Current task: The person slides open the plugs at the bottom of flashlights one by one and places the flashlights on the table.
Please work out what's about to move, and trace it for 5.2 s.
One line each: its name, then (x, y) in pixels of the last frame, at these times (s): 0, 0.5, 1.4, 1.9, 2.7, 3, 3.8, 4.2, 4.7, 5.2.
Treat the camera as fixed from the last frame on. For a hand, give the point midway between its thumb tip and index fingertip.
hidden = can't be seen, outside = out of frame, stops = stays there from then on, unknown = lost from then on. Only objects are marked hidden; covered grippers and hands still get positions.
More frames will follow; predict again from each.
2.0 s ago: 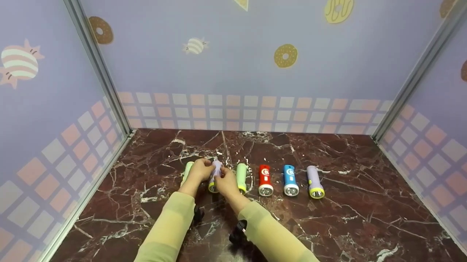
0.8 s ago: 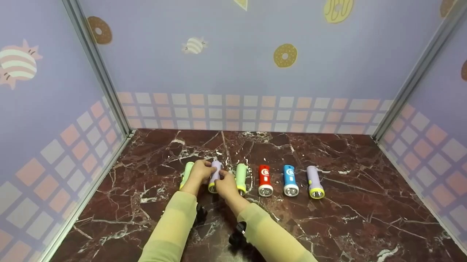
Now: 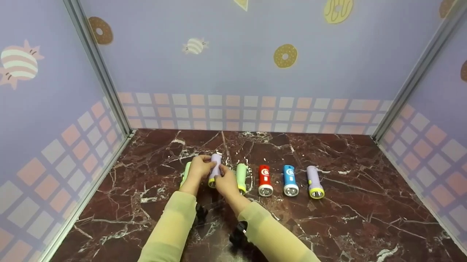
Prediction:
purple flashlight with yellow rim: (215, 170) (218, 165) (228, 163) (235, 166) (245, 173) (249, 176) (253, 182) stops
left hand: (211, 157) (214, 152) (223, 151) (229, 154) (240, 160) (244, 163) (249, 166) (251, 167) stops
right hand: (217, 167) (220, 165) (229, 164) (236, 168) (246, 175) (250, 178) (254, 176) stops

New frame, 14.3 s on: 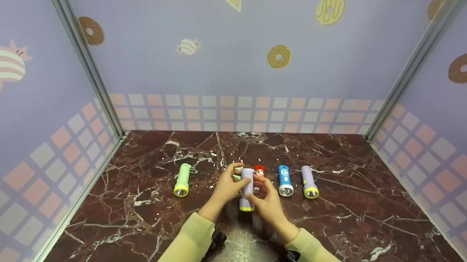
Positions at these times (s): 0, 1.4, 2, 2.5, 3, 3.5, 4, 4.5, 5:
purple flashlight with yellow rim: (247, 189) (249, 185) (245, 181) (243, 180) (243, 180) (243, 181) (241, 180) (234, 177) (227, 175)
left hand: (244, 170) (246, 171) (241, 166) (239, 166) (238, 166) (238, 166) (237, 166) (230, 163) (223, 161)
right hand: (247, 182) (251, 178) (249, 178) (246, 181) (245, 182) (245, 182) (243, 181) (236, 178) (229, 175)

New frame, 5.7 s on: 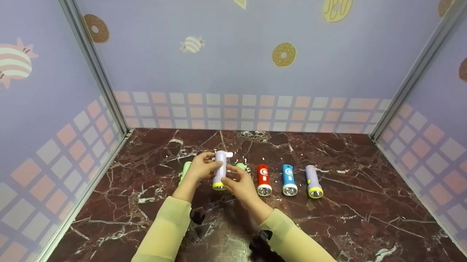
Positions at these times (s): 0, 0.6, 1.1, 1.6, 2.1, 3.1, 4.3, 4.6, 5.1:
purple flashlight with yellow rim: (220, 171) (212, 171) (209, 173) (208, 175) stops
left hand: (217, 156) (209, 157) (206, 160) (204, 162) (204, 165) (199, 170) (199, 169) (200, 165) (205, 155)
right hand: (222, 169) (213, 169) (210, 171) (209, 173) (208, 174) (208, 174) (211, 171) (212, 168) (220, 163)

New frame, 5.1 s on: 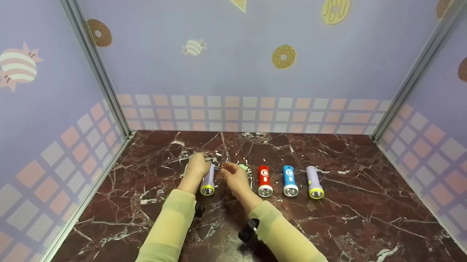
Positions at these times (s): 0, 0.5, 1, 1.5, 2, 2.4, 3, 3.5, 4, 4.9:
green flashlight with yellow rim: (241, 175) (241, 175) (241, 175) (241, 175) (238, 180) (238, 179) (237, 179) (240, 177) (245, 172) (254, 172)
left hand: (206, 156) (215, 155) (225, 161) (232, 166) (234, 170) (235, 171) (235, 170) (235, 167) (240, 162) (249, 162)
right hand: (221, 164) (231, 161) (240, 163) (242, 168) (241, 171) (241, 173) (240, 173) (242, 170) (247, 168) (256, 168)

